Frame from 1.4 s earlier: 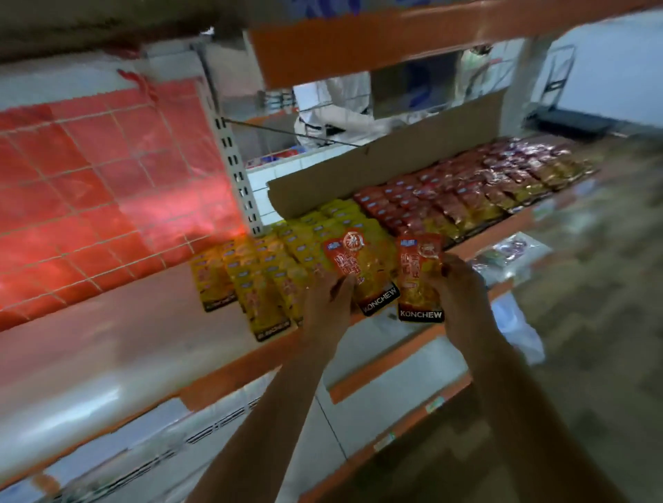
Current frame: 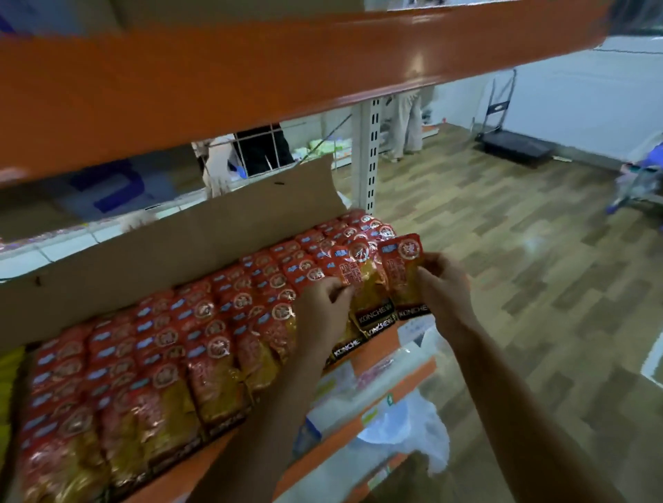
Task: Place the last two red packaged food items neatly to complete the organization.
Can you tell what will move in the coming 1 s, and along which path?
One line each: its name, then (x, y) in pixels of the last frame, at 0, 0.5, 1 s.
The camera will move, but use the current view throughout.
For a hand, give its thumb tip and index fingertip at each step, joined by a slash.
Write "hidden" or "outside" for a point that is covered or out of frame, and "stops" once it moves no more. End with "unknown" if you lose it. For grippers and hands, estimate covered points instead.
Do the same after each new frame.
red KONCHEW snack packet: (362, 285) (379, 287) (372, 289)
left hand: (350, 286)/(349, 298) (367, 299)/(364, 300) (363, 299)/(360, 304)
right hand: (418, 273)/(410, 260) (419, 266)/(415, 247) (407, 275)/(402, 256)

